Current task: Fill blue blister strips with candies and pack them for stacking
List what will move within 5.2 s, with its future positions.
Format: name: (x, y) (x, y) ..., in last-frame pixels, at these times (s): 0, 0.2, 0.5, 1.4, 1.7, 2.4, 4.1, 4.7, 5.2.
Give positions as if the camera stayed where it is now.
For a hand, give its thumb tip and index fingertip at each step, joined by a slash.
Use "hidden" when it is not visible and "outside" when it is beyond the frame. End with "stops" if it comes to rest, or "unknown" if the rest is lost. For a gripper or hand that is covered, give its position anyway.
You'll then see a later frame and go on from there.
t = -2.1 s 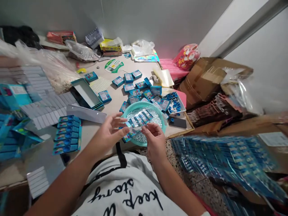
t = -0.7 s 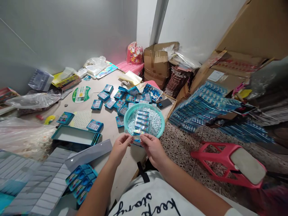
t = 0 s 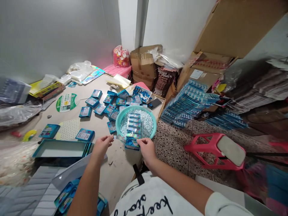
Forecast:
plastic-wrapped pack of blue candy boxes: (133, 130) (133, 130) (135, 129) (134, 130) (135, 131) (137, 130) (139, 122) (248, 126) (282, 113)
left hand: (117, 135)/(115, 139) (116, 137)/(115, 141) (124, 138)/(123, 142) (128, 143)/(123, 144) (124, 142)/(119, 140) (131, 149)/(132, 141) (134, 133)/(129, 131) (210, 143)/(199, 126) (263, 121)/(247, 116)
right hand: (137, 139)/(138, 142) (139, 136)/(139, 137) (133, 141)/(131, 138) (132, 142)/(137, 141) (142, 139)/(143, 135) (140, 151)/(141, 134) (138, 128)/(136, 121) (236, 136)/(217, 125) (255, 124)/(246, 120)

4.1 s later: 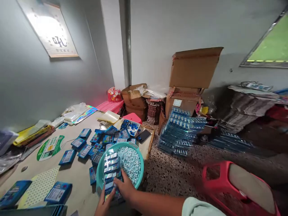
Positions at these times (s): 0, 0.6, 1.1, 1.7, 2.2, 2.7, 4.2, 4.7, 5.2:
plastic-wrapped pack of blue candy boxes: (112, 173) (205, 175) (249, 145) (198, 95) (194, 96) (197, 95) (212, 95) hidden hidden
left hand: (110, 187)/(109, 182) (189, 196)/(176, 169) (239, 154)/(225, 148) (197, 103)/(191, 104) (193, 102)/(188, 103) (189, 97)/(186, 94) (215, 152)/(212, 154) unknown
right hand: (112, 180)/(115, 168) (205, 186)/(192, 168) (237, 156)/(230, 151) (199, 103)/(195, 99) (192, 101)/(186, 100) (198, 104)/(195, 104) (205, 110)/(203, 107) (191, 164)/(187, 165) outside

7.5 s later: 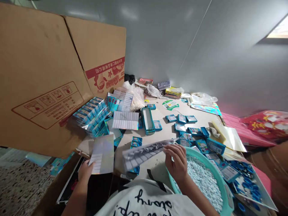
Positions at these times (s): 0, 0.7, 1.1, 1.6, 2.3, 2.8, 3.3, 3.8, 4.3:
long holographic sticker sheet: (146, 154) (120, 184) (133, 168) (133, 151) (158, 143) (158, 143) (158, 143) (155, 143) (156, 147)
unwrapped row of blue candy boxes: (135, 146) (135, 146) (135, 146) (135, 146) (135, 146) (137, 151) (135, 162) stops
left hand: (95, 160)/(91, 161) (92, 181)/(104, 173) (116, 164)/(124, 150) (126, 168)/(130, 168) (137, 160)/(134, 162) (136, 163)/(136, 165) (129, 161)/(126, 162) (119, 166)/(114, 163) (123, 162)/(116, 158)
right hand: (169, 152)/(164, 150) (120, 174)/(110, 164) (127, 160)/(125, 162) (141, 144)/(137, 142) (140, 161)/(138, 160) (140, 165)/(141, 161) (144, 160)/(146, 165) (162, 149)/(164, 139) (162, 146)/(165, 147)

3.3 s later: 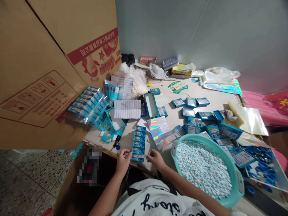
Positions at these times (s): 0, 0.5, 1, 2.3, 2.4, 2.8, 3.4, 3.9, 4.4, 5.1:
long holographic sticker sheet: (162, 133) (159, 131) (160, 135) (154, 162) (153, 160) (142, 135) (164, 132) (164, 132) (164, 132) (162, 132)
unwrapped row of blue candy boxes: (139, 143) (139, 143) (139, 143) (139, 143) (139, 143) (139, 143) (139, 143) (138, 146) (138, 146) (141, 167)
left hand: (132, 152)/(129, 152) (120, 159)/(116, 155) (124, 154)/(118, 150) (142, 160)/(149, 150) (140, 160)/(149, 153) (144, 166)/(145, 164) (135, 150)/(132, 147) (138, 150)/(137, 151) (136, 149)/(134, 149) (124, 151)/(120, 146)
right hand: (147, 150)/(150, 155) (167, 137)/(168, 127) (167, 134)/(170, 135) (159, 162)/(154, 167) (158, 163)/(152, 165) (163, 137)/(160, 137) (145, 147)/(142, 142) (143, 153)/(143, 148) (142, 152)/(147, 148) (171, 129)/(171, 126)

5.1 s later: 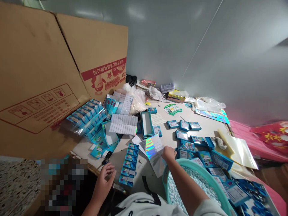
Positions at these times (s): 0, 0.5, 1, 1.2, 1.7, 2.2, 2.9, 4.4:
long holographic sticker sheet: (155, 154) (133, 161) (147, 181) (146, 174) (147, 182) (146, 178) (142, 157) (157, 148)
left hand: (114, 171)/(111, 164) (153, 167)/(157, 154) (146, 168)/(158, 164) (145, 172)/(154, 163) (143, 175)/(152, 169) (142, 179)/(149, 172) (137, 191)/(140, 188) (130, 160)/(129, 163)
right hand: (164, 151)/(164, 148) (152, 163)/(146, 161) (159, 178)/(153, 175) (157, 175)/(153, 176) (153, 179)/(149, 184) (155, 183)/(154, 190) (156, 169)/(153, 164) (135, 164)/(139, 162)

